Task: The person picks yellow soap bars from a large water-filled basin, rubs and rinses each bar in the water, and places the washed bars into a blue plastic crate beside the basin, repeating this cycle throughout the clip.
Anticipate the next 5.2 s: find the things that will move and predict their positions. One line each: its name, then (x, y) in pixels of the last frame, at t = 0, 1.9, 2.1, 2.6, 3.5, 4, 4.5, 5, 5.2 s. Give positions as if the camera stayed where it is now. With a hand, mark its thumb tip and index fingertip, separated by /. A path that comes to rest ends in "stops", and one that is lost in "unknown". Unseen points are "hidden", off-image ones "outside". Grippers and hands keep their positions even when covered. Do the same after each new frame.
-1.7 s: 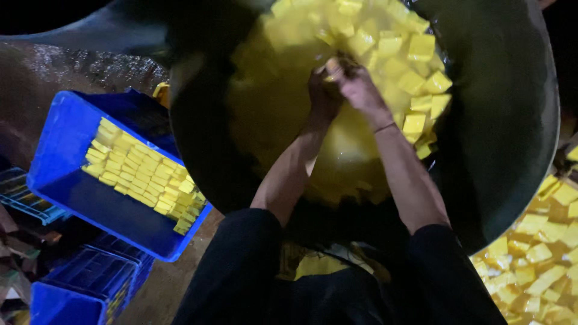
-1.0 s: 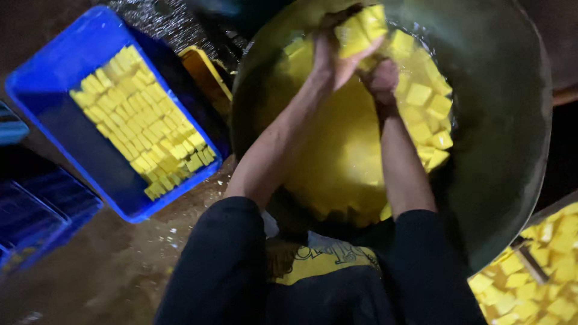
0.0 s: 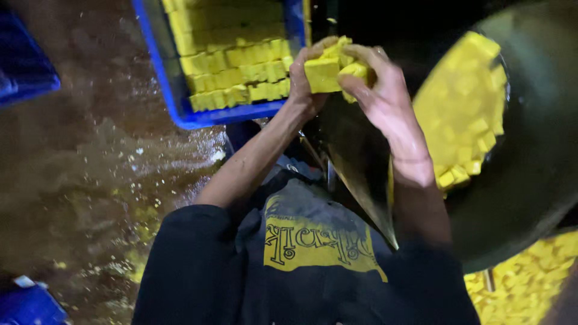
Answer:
stack of yellow soap bars: hidden hidden hidden (459, 90) (455, 94) (455, 88) (489, 43) outside outside
left hand: (318, 51)/(337, 39) (423, 110)/(431, 109) (382, 118)/(386, 115) (408, 103)/(409, 101) (448, 55)/(457, 61) (461, 51)/(479, 60) (499, 10)/(507, 16) outside outside
right hand: (338, 83)/(343, 51) (408, 125)/(428, 116) (413, 120)/(426, 105) (462, 66)/(457, 73) (452, 95)/(459, 92) (481, 72)/(465, 68) (434, 84)/(439, 79) (424, 48)/(436, 39) (432, 23)/(441, 13)

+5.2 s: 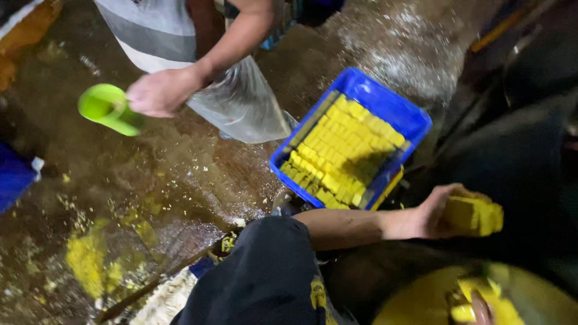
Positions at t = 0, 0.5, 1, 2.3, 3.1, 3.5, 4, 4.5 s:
stack of yellow soap bars: (472, 215) (379, 197) (324, 169) hidden hidden hidden hidden hidden
handful of yellow soap bars: (470, 302) (390, 209) hidden hidden hidden hidden hidden hidden
stack of yellow soap bars: hidden hidden hidden hidden hidden hidden (457, 316) outside
left hand: (472, 189)/(495, 200) (378, 179)/(395, 187) (320, 148)/(336, 162) unknown
right hand: (463, 268)/(474, 269) (386, 204)/(397, 197) (334, 161)/(328, 156) outside outside (457, 319)/(470, 322) outside outside

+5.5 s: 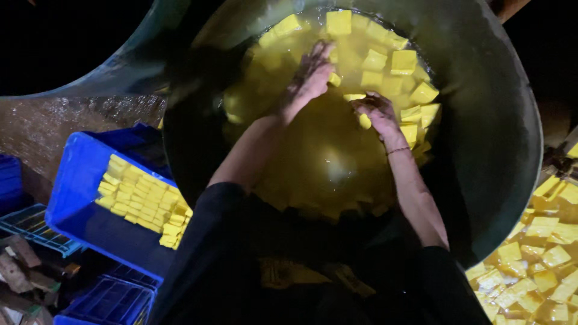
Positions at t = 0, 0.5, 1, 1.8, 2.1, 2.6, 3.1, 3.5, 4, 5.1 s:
stack of yellow soap bars: (333, 79) (336, 64) (337, 97) (278, 45) (257, 43) (156, 166) (188, 218) (194, 211) (187, 200) hidden
left hand: (323, 77)/(332, 68) (339, 56)/(346, 41) (323, 72)/(340, 65) (252, 38)/(274, 16) (228, 60)/(240, 28) (129, 176)/(138, 155) (190, 199)/(193, 180) (178, 207)/(197, 186) (176, 202)/(175, 193) (326, 165)/(322, 159)
right hand: (353, 100)/(357, 86) (362, 97)/(365, 80) (339, 95)/(339, 86) (346, 26)/(350, 19) (317, 35)/(320, 29) (232, 174)/(211, 155) (168, 246)/(149, 219) (173, 230)/(176, 214) (175, 204)/(181, 187) (343, 161)/(349, 146)

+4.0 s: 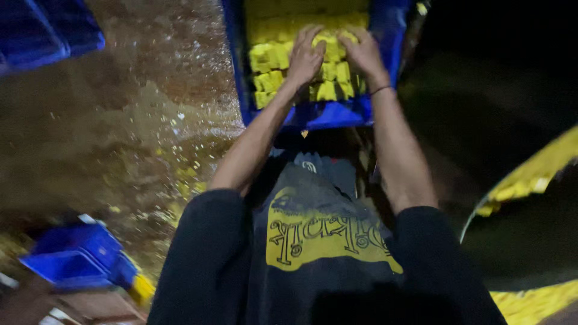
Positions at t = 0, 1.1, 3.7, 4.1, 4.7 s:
stack of yellow soap bars: hidden hidden hidden (521, 62) (407, 90)
left hand: (326, 37)/(321, 20) (440, 155)/(444, 148) unknown
right hand: (325, 37)/(338, 26) (441, 160)/(452, 155) (456, 110)/(464, 112) (518, 139)/(521, 122) (414, 112)/(445, 71)

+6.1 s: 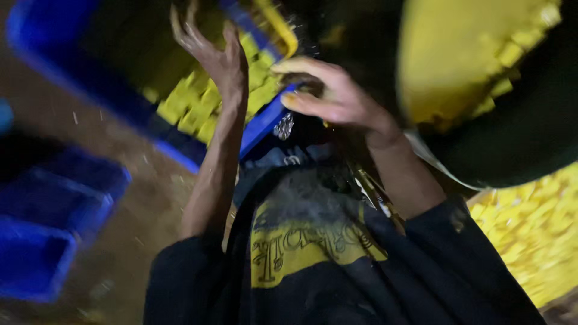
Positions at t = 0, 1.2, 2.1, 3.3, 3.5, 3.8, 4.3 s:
left hand: (230, 24)/(194, 6) (465, 17)/(477, 3) outside unknown
right hand: (291, 105)/(278, 69) (487, 3)/(490, 7) outside outside outside outside (407, 38)/(419, 4)

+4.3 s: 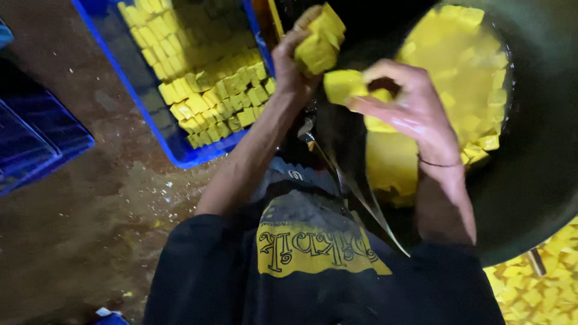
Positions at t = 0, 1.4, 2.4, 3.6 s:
stack of yellow soap bars: (319, 41) (237, 82) hidden hidden
left hand: (302, 32)/(320, 11) (254, 110)/(245, 90) (410, 119)/(408, 112) (429, 81)/(433, 71)
right hand: (352, 105)/(364, 85) (223, 59)/(236, 40) (396, 151)/(410, 143) (453, 50)/(459, 54)

